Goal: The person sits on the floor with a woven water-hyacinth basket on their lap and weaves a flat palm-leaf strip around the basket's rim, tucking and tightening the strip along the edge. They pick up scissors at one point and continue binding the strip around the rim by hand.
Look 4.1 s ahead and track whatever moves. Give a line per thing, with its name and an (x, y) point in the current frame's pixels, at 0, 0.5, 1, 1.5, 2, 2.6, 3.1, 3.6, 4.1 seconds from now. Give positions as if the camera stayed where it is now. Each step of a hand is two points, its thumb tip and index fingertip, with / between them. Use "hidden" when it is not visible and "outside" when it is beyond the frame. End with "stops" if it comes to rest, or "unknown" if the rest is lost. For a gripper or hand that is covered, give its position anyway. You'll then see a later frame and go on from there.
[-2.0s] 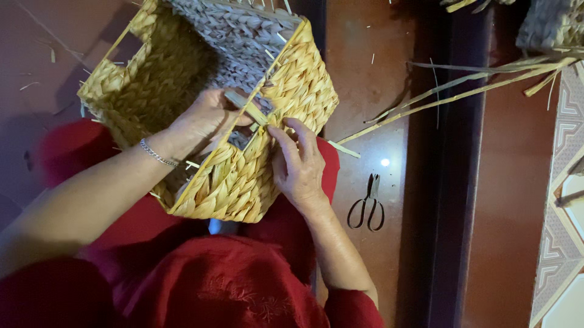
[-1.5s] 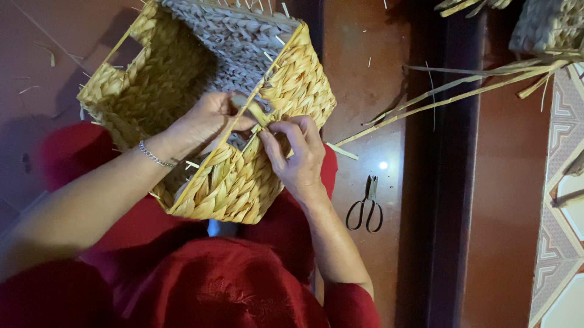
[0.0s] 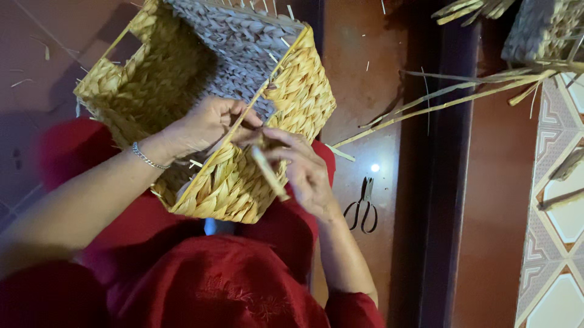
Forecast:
flat palm-leaf strip: (268, 171) (252, 121) (247, 120) (246, 111) (245, 119) (248, 120) (249, 121) (276, 158) (281, 147)
left hand: (263, 136)/(265, 124) (246, 105)/(256, 116) (241, 103)/(233, 70) (239, 108)/(245, 111) (255, 133)/(258, 120) (259, 136)/(260, 120) (259, 132)/(261, 118) (258, 132)/(260, 121) (260, 137)/(262, 124)
right hand: (280, 165)/(272, 156) (275, 152)/(273, 126) (276, 160)/(262, 140) (273, 160)/(261, 140) (272, 162)/(261, 141) (272, 164)/(262, 142) (258, 146)/(269, 141) (296, 179)/(301, 183) (307, 186)/(307, 185)

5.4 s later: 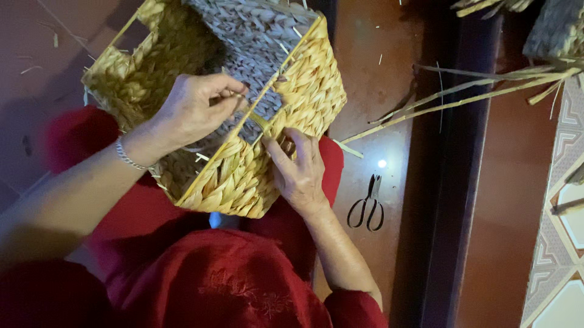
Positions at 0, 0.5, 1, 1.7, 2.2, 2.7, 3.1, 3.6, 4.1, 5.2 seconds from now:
flat palm-leaf strip: (255, 117) (263, 121) (261, 126) (266, 146) (269, 163) (267, 151) (246, 127) (249, 129) (251, 131) (254, 130)
left hand: (242, 102)/(245, 83) (245, 118)/(254, 112) (264, 133)/(269, 119) (255, 129)/(264, 120) (262, 133)/(257, 133) (270, 136)/(264, 127) (242, 115)/(261, 114) (249, 125)/(260, 118) (237, 127)/(242, 122) (258, 137)/(261, 122)
right hand: (279, 158)/(268, 137) (279, 162)/(267, 138) (276, 154)/(273, 137) (281, 162)/(282, 165) (292, 162)/(278, 166) (270, 165)/(274, 173) (275, 159)/(265, 141) (264, 150)/(256, 130) (278, 161)/(264, 146) (277, 166)/(264, 146)

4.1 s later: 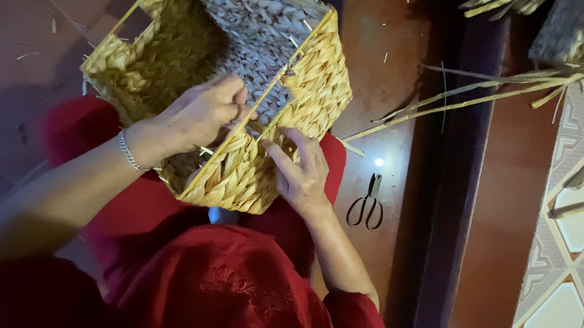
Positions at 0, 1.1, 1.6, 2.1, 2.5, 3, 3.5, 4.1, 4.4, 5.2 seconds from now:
flat palm-leaf strip: (255, 126) (258, 124) (259, 126) (266, 151) (255, 132) (254, 122) (257, 131) stops
left hand: (241, 121)/(246, 116) (262, 132)/(265, 117) (262, 135)/(272, 120) (250, 104)/(266, 118) (252, 107)/(267, 111) (247, 132)/(273, 110) (253, 138)/(268, 121) (246, 134)/(261, 128) (254, 137)/(263, 129) (251, 143)/(264, 138)
right hand: (281, 157)/(269, 142) (280, 162)/(268, 142) (264, 150)/(273, 141) (274, 172)/(279, 174) (273, 156)/(269, 145) (261, 131)/(258, 123) (275, 154)/(272, 142) (270, 165)/(258, 149) (271, 166)/(261, 149) (254, 153)/(266, 149)

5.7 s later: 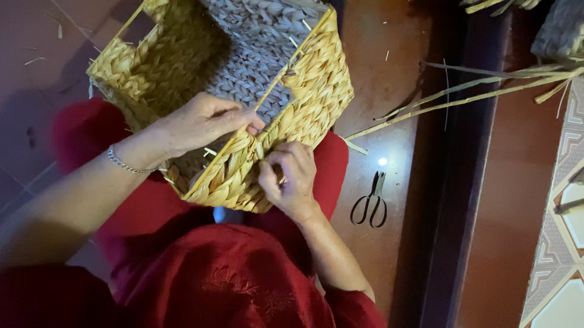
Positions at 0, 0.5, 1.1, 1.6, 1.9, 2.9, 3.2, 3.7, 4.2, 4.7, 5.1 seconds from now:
woven water-hyacinth basket: (222, 96) (223, 96) (223, 96) (222, 95) (220, 97) (209, 92) (210, 92) (210, 91) (203, 82) (196, 87) (193, 88)
flat palm-leaf strip: (260, 146) (264, 138) (261, 134) (262, 135) (245, 131) (125, 79) (135, 96) (88, 136) (92, 150) (84, 149) (92, 156)
left hand: (256, 115)/(266, 124) (258, 102)/(269, 129) (272, 130)/(281, 124) (279, 123)/(273, 128) (248, 93)/(259, 109) (4, 11)/(6, 6) (58, 19)/(143, 73) (158, 86)/(172, 74) (166, 60)/(185, 55) (184, 66)/(183, 60) (195, 72)/(196, 69)
right hand: (266, 162)/(272, 161) (271, 139)/(278, 138) (272, 159)/(266, 135) (273, 156)/(278, 142) (276, 155)/(282, 138) (260, 147)/(264, 135) (258, 144)/(265, 135) (274, 140)/(281, 137) (363, 182)/(384, 178) (354, 198)/(377, 193) (377, 186)/(370, 172)

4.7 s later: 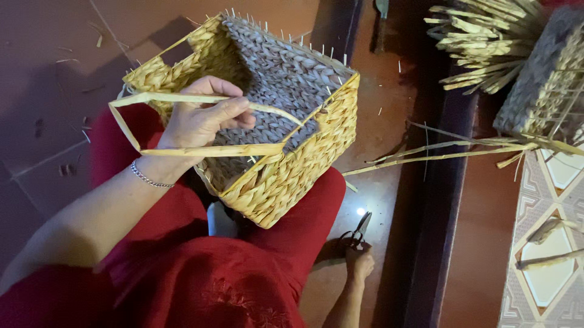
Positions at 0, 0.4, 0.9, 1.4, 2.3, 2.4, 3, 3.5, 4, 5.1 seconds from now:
flat palm-leaf strip: (146, 150) (151, 157) (173, 145) (175, 147) (171, 136) (172, 137) (187, 132) (187, 135) (296, 209) (276, 182)
black scissors: (357, 234) (369, 227) (297, 186) (314, 192) (353, 237) stops
left hand: (241, 100)/(240, 95) (249, 106)/(249, 103) (288, 138)/(286, 137) (286, 145)/(285, 144) (266, 147)/(273, 147) (268, 147)/(275, 146) (286, 155)/(289, 153) (278, 149)/(284, 146) (254, 150)/(264, 146) (262, 172)/(263, 158)
right hand: (344, 232)/(365, 230) (369, 221)/(362, 209) (309, 206)/(285, 165) (340, 198)/(303, 175) (351, 209)/(363, 206) (334, 199)/(340, 190) (287, 180)/(277, 161) (271, 165)/(281, 165) (332, 260)/(336, 263) (278, 205)/(292, 209)

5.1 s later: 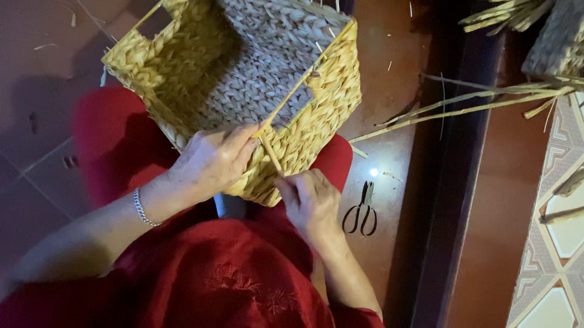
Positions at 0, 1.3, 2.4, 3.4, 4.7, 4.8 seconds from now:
flat palm-leaf strip: (272, 155) (275, 155) (237, 146) (199, 60) (190, 91) (191, 88)
left hand: (254, 145)/(254, 129) (256, 143)/(254, 128) (223, 95)/(236, 108) (146, 4)/outside (253, 126)/(251, 114) (255, 127)/(253, 115)
right hand: (278, 180)/(292, 183) (290, 181)/(295, 178) (268, 129)/(280, 128) (275, 140)/(276, 129) (278, 157)/(268, 136) (277, 154)/(269, 135)

